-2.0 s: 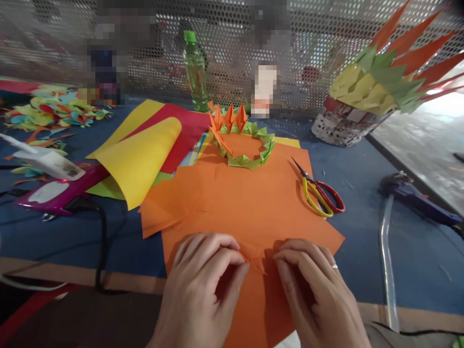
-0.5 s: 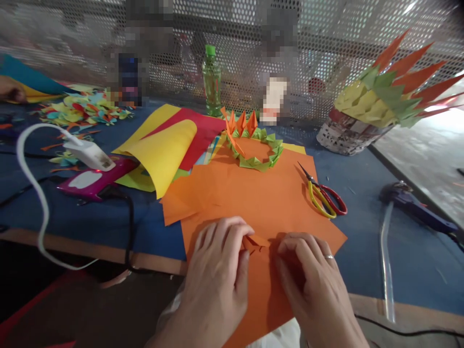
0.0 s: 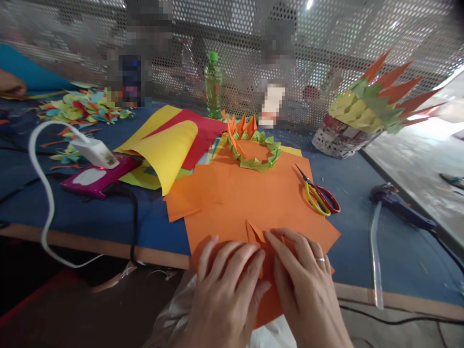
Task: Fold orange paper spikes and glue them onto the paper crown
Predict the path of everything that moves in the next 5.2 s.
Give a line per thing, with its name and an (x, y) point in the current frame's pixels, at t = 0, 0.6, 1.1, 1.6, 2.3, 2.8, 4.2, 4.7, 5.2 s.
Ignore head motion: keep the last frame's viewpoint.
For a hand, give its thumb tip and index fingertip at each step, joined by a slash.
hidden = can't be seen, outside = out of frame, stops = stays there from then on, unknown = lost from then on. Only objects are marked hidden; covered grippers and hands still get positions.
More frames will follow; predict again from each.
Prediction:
small folded orange paper spike: (257, 239) (256, 241) (253, 252) (249, 255) (249, 248) (250, 246) (255, 244) (256, 245) (260, 245)
left hand: (261, 273)/(267, 253) (251, 269)/(257, 258) (235, 264)/(248, 267) (235, 272)/(242, 277) (237, 272)/(236, 282) (238, 276)/(251, 261) (241, 276)/(249, 267) (230, 279)/(245, 272) (229, 279)/(246, 272)
right hand: (280, 261)/(266, 236) (275, 272)/(257, 250) (266, 270)/(255, 263) (259, 258)/(256, 261) (258, 254)/(257, 261) (257, 257)/(260, 264) (253, 250)/(259, 240) (263, 243)/(269, 237) (284, 236)/(280, 235)

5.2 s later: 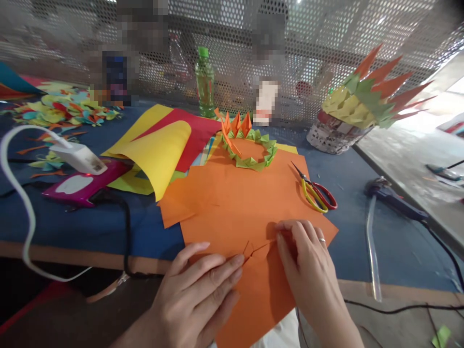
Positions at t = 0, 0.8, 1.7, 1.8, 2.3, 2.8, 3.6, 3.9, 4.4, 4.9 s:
small folded orange paper spike: (260, 246) (257, 243) (259, 249) (260, 249) (257, 251) (265, 244) (278, 209) stops
left hand: (230, 284)/(247, 275) (228, 281)/(246, 276) (230, 282)/(247, 279) (230, 282)/(248, 282) (234, 286)/(250, 285) (258, 233)/(263, 235) (276, 207)/(275, 199) (277, 215)/(274, 214) (274, 221)/(270, 221) (277, 221)/(270, 224)
right hand: (283, 235)/(279, 234) (266, 236)/(274, 227) (272, 244)/(270, 241) (274, 243)/(270, 242) (271, 245)/(274, 251) (286, 244)/(275, 249) (281, 213)/(280, 217) (286, 209)/(285, 214) (278, 204)/(281, 219) (277, 208)/(287, 226)

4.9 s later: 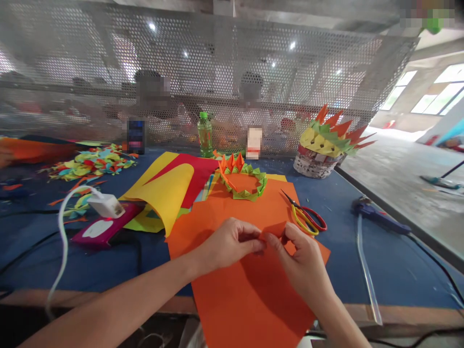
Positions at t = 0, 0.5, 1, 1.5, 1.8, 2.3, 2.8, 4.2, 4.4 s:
small folded orange paper spike: (270, 233) (269, 235) (261, 232) (260, 233) (261, 231) (262, 232) (259, 229) (254, 230) (254, 230)
dark blue hot glue gun: (379, 216) (379, 216) (379, 216) (373, 211) (384, 209) (385, 199) (356, 219) (310, 251) (305, 249)
left hand: (270, 246)/(265, 250) (267, 238)/(264, 236) (261, 231)/(260, 230) (262, 233)/(260, 231) (262, 231)/(261, 228) (263, 233)/(261, 229) (260, 226)/(260, 224) (257, 220)/(256, 222) (257, 221)/(255, 223)
right hand: (269, 234)/(280, 250) (264, 243)/(273, 255) (381, 213)/(382, 208) (372, 213)/(375, 207) (380, 213)/(385, 209) (379, 204)/(378, 212) (345, 234)/(341, 234) (296, 265)/(296, 265) (295, 262)/(292, 259)

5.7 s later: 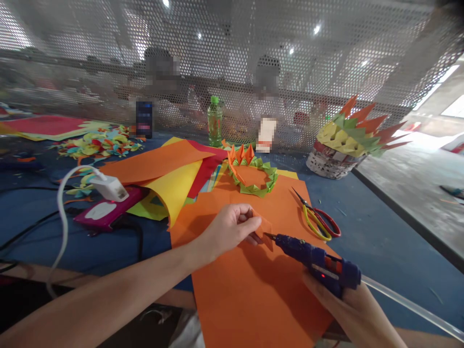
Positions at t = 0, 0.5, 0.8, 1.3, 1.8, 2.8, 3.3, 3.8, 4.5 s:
small folded orange paper spike: (263, 230) (263, 229) (262, 227) (263, 230) (263, 230) (262, 229) (261, 227) (259, 222) (258, 221)
right hand: (304, 268)/(302, 268) (304, 268)/(302, 270) (304, 267)/(302, 268) (303, 281)/(301, 269) (303, 277)/(304, 268) stops

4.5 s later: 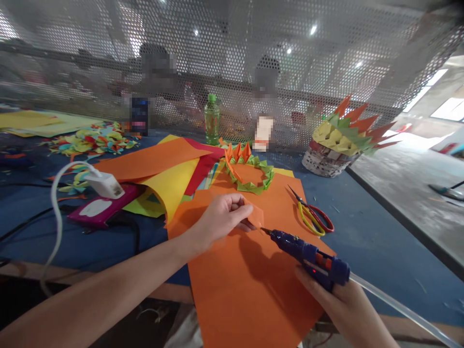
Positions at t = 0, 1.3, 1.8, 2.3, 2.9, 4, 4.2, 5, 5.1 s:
small folded orange paper spike: (254, 217) (252, 211) (255, 213) (256, 214) (273, 230) (289, 177) (286, 173) (258, 198) (257, 199)
dark blue hot glue gun: (312, 258) (368, 260) (413, 226) (392, 225) (407, 236) stops
green and orange paper crown ring: (249, 171) (249, 171) (249, 171) (249, 171) (249, 171) (248, 172) (250, 178) (245, 193) (244, 194)
left hand: (256, 208)/(254, 214) (255, 203)/(248, 209) (258, 205)/(247, 211) (259, 206)/(248, 212) (270, 226)/(259, 234) (248, 183)/(250, 172) (247, 192)/(249, 182) (248, 211)/(248, 199) (249, 211)/(249, 199)
right hand: (298, 270)/(298, 258) (347, 270)/(340, 265) (404, 227)/(409, 224) (405, 218)/(403, 215) (295, 234)/(282, 231) (290, 181)/(289, 178) (284, 177)/(284, 173) (261, 206)/(262, 197) (261, 208)/(261, 198)

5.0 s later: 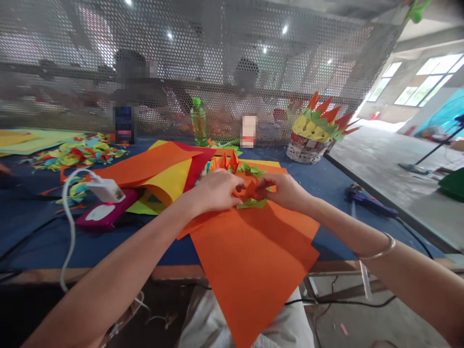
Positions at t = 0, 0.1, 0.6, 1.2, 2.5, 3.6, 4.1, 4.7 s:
small folded orange paper spike: (250, 187) (250, 188) (252, 188) (252, 189) (257, 208) (259, 210) stops
green and orange paper crown ring: (238, 184) (238, 185) (239, 185) (241, 185) (245, 191) stops
left hand: (243, 198)/(242, 188) (243, 198)/(242, 189) (246, 198)/(243, 190) (253, 194)/(249, 187) (253, 208)/(252, 217) (254, 207)/(255, 216) (251, 215)/(253, 219) (250, 214)/(256, 217)
right hand: (253, 193)/(253, 185) (253, 194)/(253, 187) (253, 197)/(253, 190) (256, 205)/(255, 193) (255, 224)/(256, 206) (259, 223)/(253, 211) (255, 222)/(255, 214) (249, 217)/(258, 215)

